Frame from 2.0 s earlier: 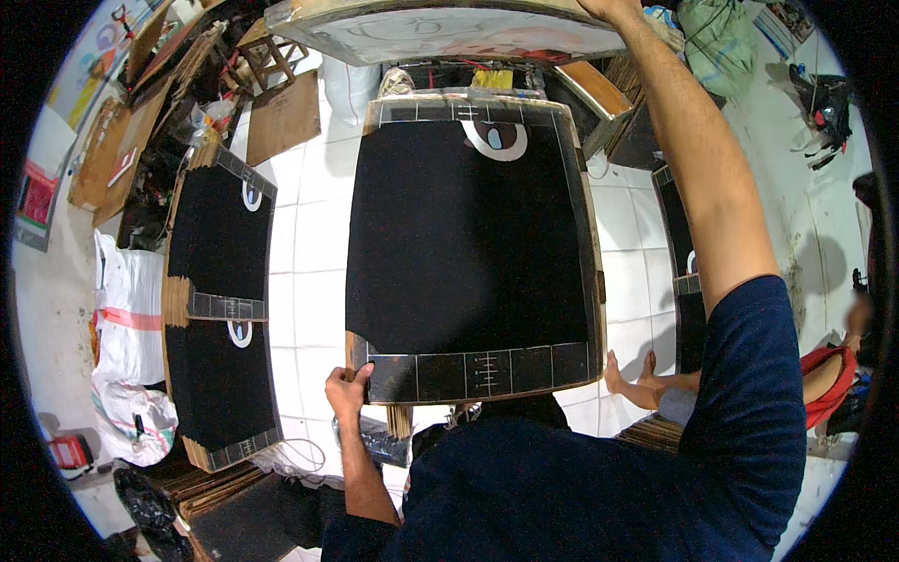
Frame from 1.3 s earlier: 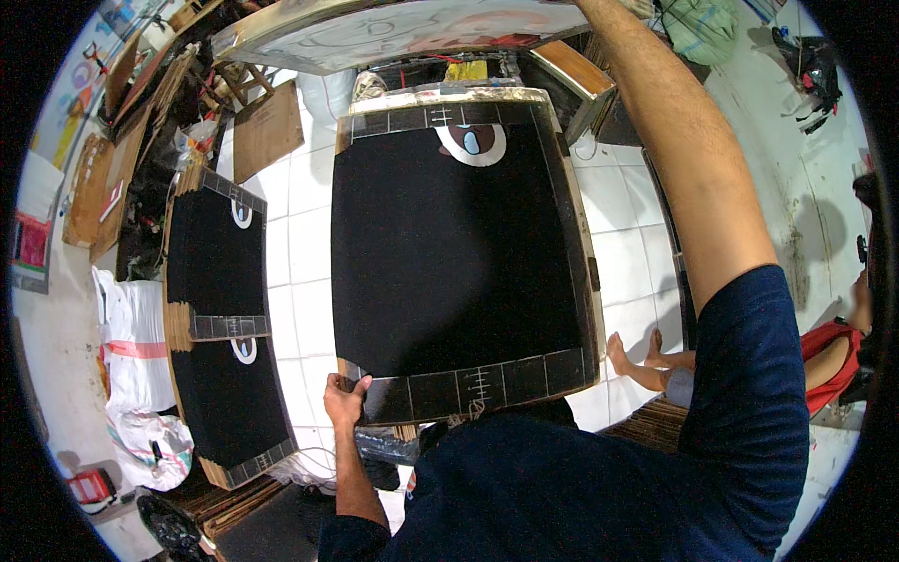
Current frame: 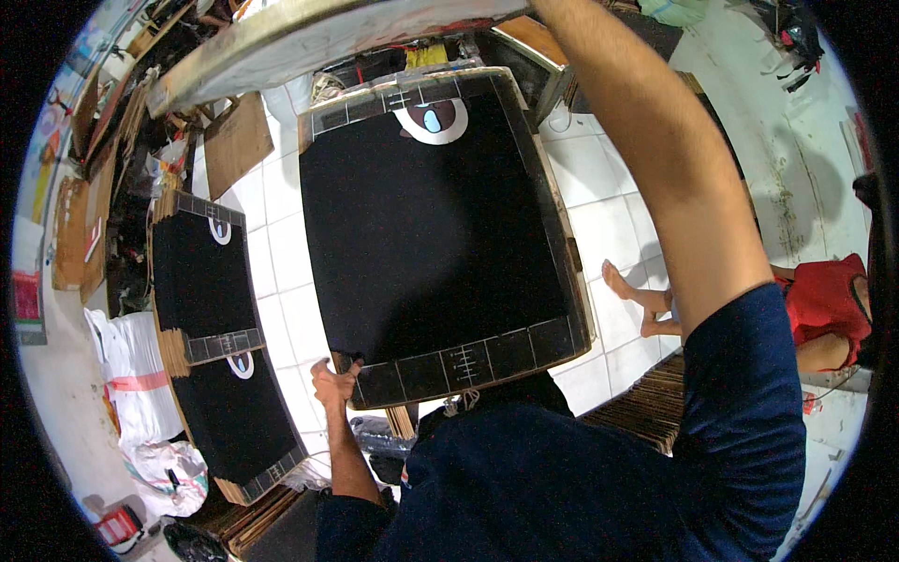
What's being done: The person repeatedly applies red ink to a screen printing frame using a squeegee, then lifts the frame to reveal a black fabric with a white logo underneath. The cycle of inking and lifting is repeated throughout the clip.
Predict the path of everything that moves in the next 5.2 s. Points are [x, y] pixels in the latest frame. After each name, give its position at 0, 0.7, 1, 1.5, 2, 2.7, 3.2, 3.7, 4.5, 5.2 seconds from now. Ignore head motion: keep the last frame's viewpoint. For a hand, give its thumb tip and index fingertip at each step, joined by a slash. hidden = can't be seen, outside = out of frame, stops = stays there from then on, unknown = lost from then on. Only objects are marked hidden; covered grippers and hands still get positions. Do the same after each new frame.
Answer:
wooden screen printing frame: [344, 42] [415, 183] [416, 181] [416, 181] [416, 181] [416, 181] [416, 181] [416, 181] [412, 179] [393, 141]
small squeegee: hidden [457, 75] [457, 75] [472, 91] [490, 77] [474, 95] [477, 105] [478, 111] [469, 82] [438, 44]
board with black printed fabric: [438, 239] [451, 287] stops
left hand: [359, 359]/[325, 358] [360, 273]/[364, 287] [434, 276]/[395, 252] [438, 286]/[398, 257] [441, 287]/[402, 255] [440, 284]/[402, 255] [440, 285]/[402, 255] [437, 284]/[400, 257] [414, 275]/[398, 253] [407, 210]/[367, 181]
right hand: outside [488, 137]/[491, 111] [467, 78]/[457, 51] [484, 91]/[474, 81] [490, 87]/[500, 78] [486, 98]/[470, 86] [496, 105]/[479, 90] [490, 107]/[481, 101] [474, 90]/[462, 72] [486, 132]/[487, 112]

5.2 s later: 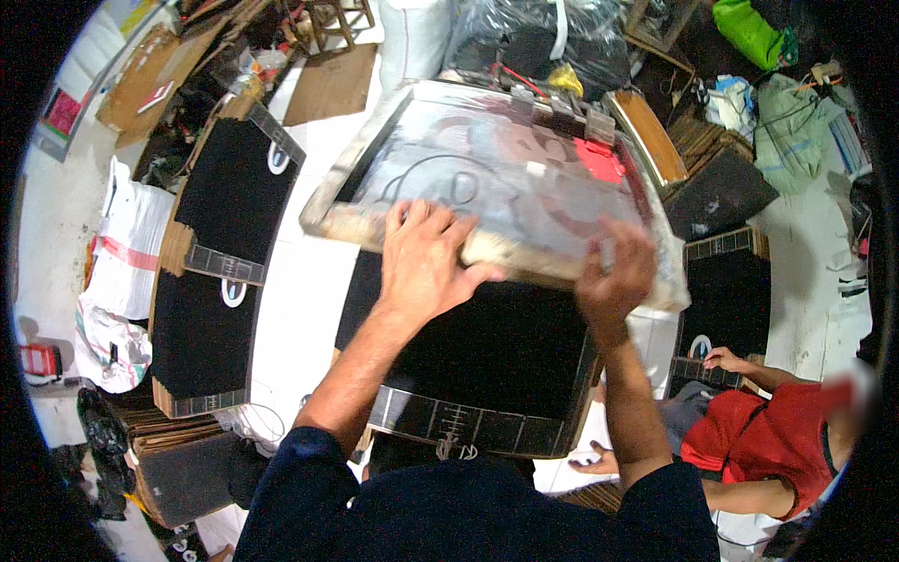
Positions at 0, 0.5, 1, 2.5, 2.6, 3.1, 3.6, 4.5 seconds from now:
wooden screen printing frame: [494, 183] [560, 75] [564, 55] [536, 61] [539, 65] [536, 62] [518, 50] [493, 216]
board with black printed fabric: hidden hidden [381, 295] [368, 295] [393, 292] [478, 299] [478, 289] [475, 361]
left hand: [488, 274]/[465, 225] [355, 372]/[353, 377] [361, 390]/[359, 391] [251, 383]/[260, 385] [266, 379]/[274, 381] [361, 366]/[332, 357] [356, 350]/[323, 336] [376, 275]/[395, 285]
right hand: [597, 239]/[608, 221] [677, 48]/[683, 68] [686, 38]/[689, 57] [663, 49]/[667, 51] [663, 52]/[666, 54] [669, 40]/[674, 50] [668, 3]/[674, 13] [562, 255]/[574, 242]

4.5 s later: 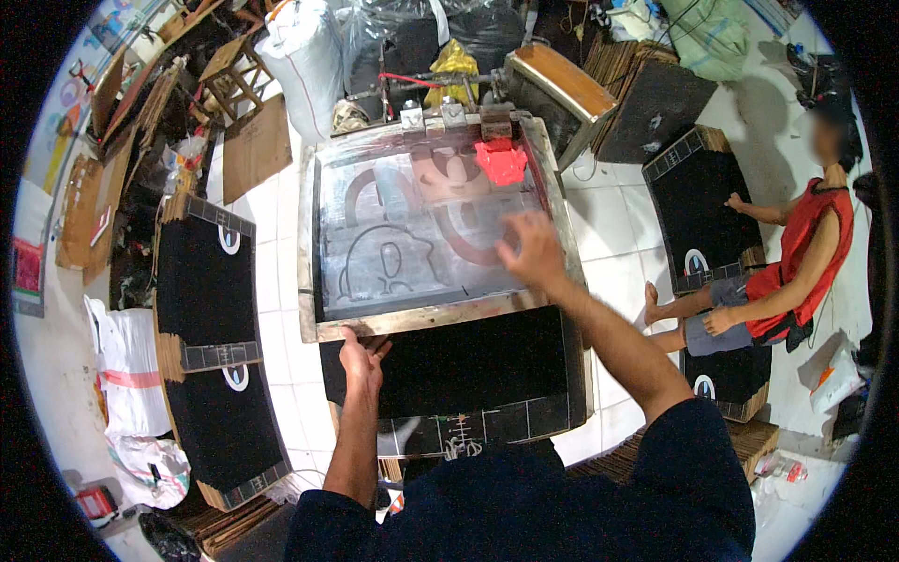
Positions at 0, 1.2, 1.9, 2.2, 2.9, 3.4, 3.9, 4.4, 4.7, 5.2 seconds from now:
wooden screen printing frame: [428, 222] [432, 227] [432, 227] [433, 226] [427, 218] [409, 72] [459, 27] [444, 33] [425, 31] [414, 43]
small squeegee: [496, 122] [495, 138] [502, 158] [505, 155] [497, 121] stops
board with black printed fabric: hidden hidden hidden hidden hidden hidden hidden [308, 368] [210, 411] [240, 376]
left hand: [339, 321]/[362, 322] [416, 351]/[387, 321] [398, 341]/[389, 320] [399, 339]/[389, 318] [402, 330]/[378, 308] [295, 355]/[284, 353] [387, 436]/[387, 436] [288, 411]/[291, 412] [171, 518]/[176, 521] [225, 520]/[231, 519]
right hand: [501, 237]/[508, 220] [510, 146]/[499, 136] [515, 159]/[505, 151] [514, 158]/[505, 143] [515, 265]/[520, 239] outside/[562, 12] outside outside outside outside

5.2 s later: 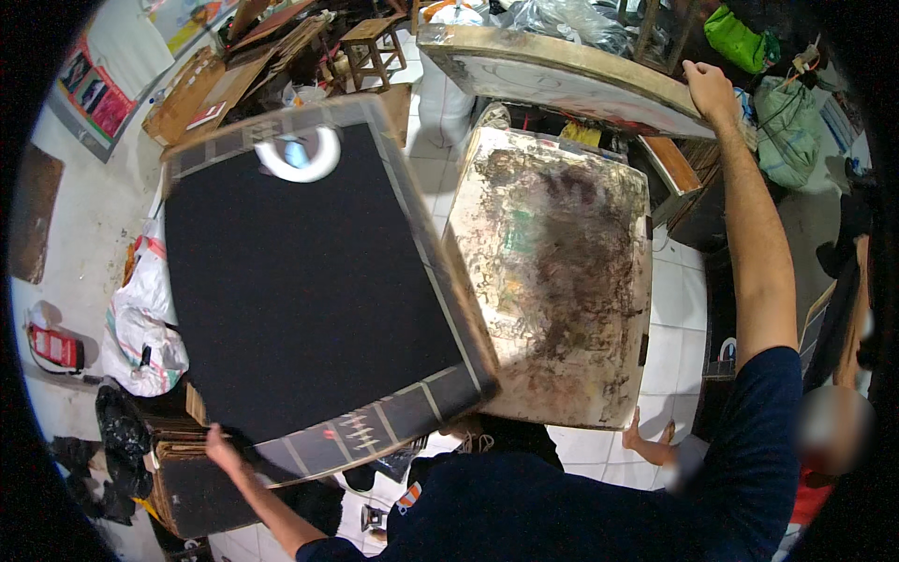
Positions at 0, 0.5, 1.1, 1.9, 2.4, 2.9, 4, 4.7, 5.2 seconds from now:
wooden screen printing frame: [569, 80] [567, 88] [557, 85] [567, 101] [541, 224] [545, 228] [545, 228] [544, 224] [543, 219]
small squeegee: [623, 158] [623, 158] [623, 158] [623, 158] [623, 158] [612, 166] [615, 196] [612, 174] [617, 156]
board with black printed fabric: [316, 288] [519, 293] [534, 291] [542, 286] [539, 345] stops
left hand: [212, 422]/[220, 424] [413, 356]/[386, 355] [426, 353]/[393, 346] [432, 330]/[394, 320] [449, 269]/[460, 286] [504, 319]/[488, 278] [501, 318]/[488, 283] [500, 306]/[494, 281] [508, 302]/[497, 279]
right hand: [685, 63]/[691, 66] [684, 76]/[688, 79] [687, 63]/[690, 73] [680, 81]/[681, 89] [606, 260]/[615, 238] [613, 180]/[610, 159] [619, 211]/[617, 200] [611, 184]/[609, 164] [603, 255]/[610, 234]

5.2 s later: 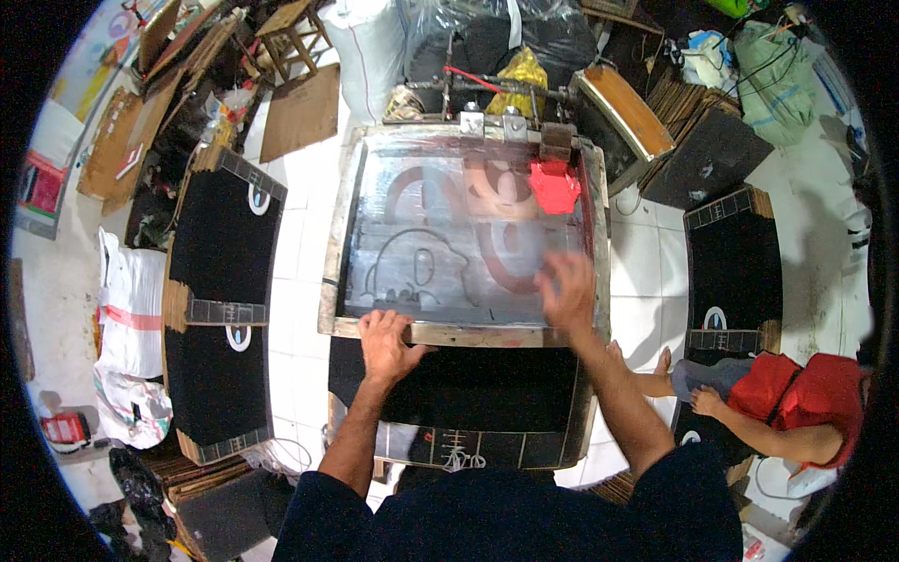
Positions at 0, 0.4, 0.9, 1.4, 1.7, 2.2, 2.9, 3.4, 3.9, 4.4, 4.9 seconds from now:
wooden screen printing frame: [466, 232] [464, 156] [541, 75] [537, 64] [521, 66] [469, 36] [494, 62] [481, 61] [470, 50] [495, 108] [465, 238]
board with black printed fabric: hidden hidden hidden [371, 355] [305, 358] [163, 503] [338, 369] [459, 338] [458, 330] [471, 371] [471, 371]
left hand: [428, 345]/[410, 321] [354, 264]/[300, 222] [393, 427]/[396, 428] [385, 423]/[378, 423] [298, 392]/[301, 398] outside [259, 426]/[270, 431] [359, 400]/[333, 400] [355, 390]/[324, 382] [356, 344]/[321, 321] [350, 318]/[369, 325]
right hand: [542, 275]/[551, 247] [605, 166]/[619, 160] [649, 47]/[655, 69] [650, 45]/[655, 71] [630, 29]/[641, 52] outside [615, 24]/[624, 33] [619, 14]/[627, 21] outside [608, 68]/[614, 80] [541, 261]/[556, 232]

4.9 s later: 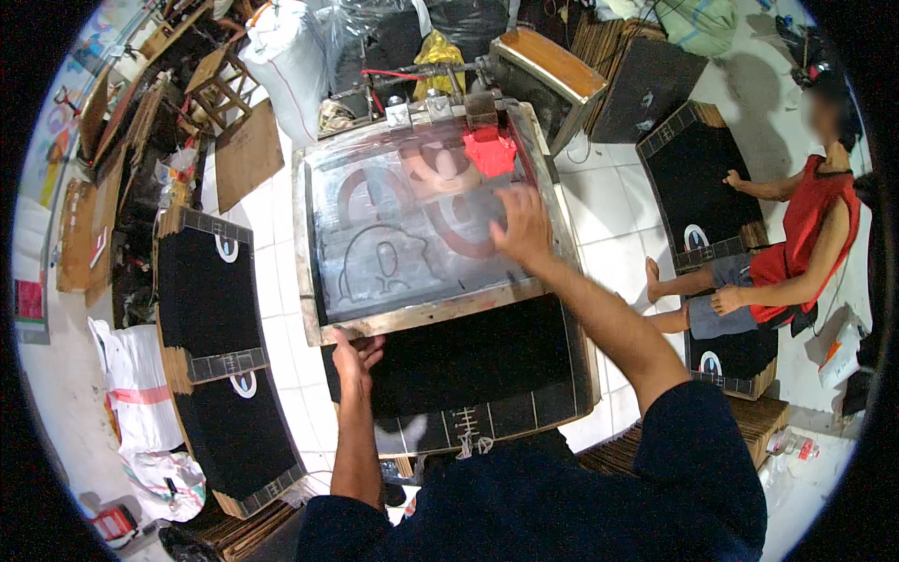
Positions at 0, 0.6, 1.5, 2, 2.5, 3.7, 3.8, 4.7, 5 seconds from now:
wooden screen printing frame: [421, 222] [429, 223] [429, 223] [427, 220] [424, 220] [444, 42] [434, 38] [384, 37] [378, 20]
small squeegee: [480, 111] [482, 118] [488, 141] [493, 137] [478, 112] hidden hidden hidden hidden
board with black printed fabric: hidden hidden hidden hidden hidden hidden [374, 347] [268, 413] [199, 460]
left hand: [335, 326]/[356, 329] [405, 350]/[371, 321] [408, 343]/[372, 318] [393, 341]/[373, 319] [394, 340]/[372, 320] [410, 427]/[410, 428] [414, 429]/[412, 431] [221, 466]/[218, 469] outside
right hand: [495, 221]/[501, 190] [494, 124]/[484, 110] [504, 146]/[498, 135] [504, 144]/[496, 132] [483, 118]/[473, 96] outside outside outside outside

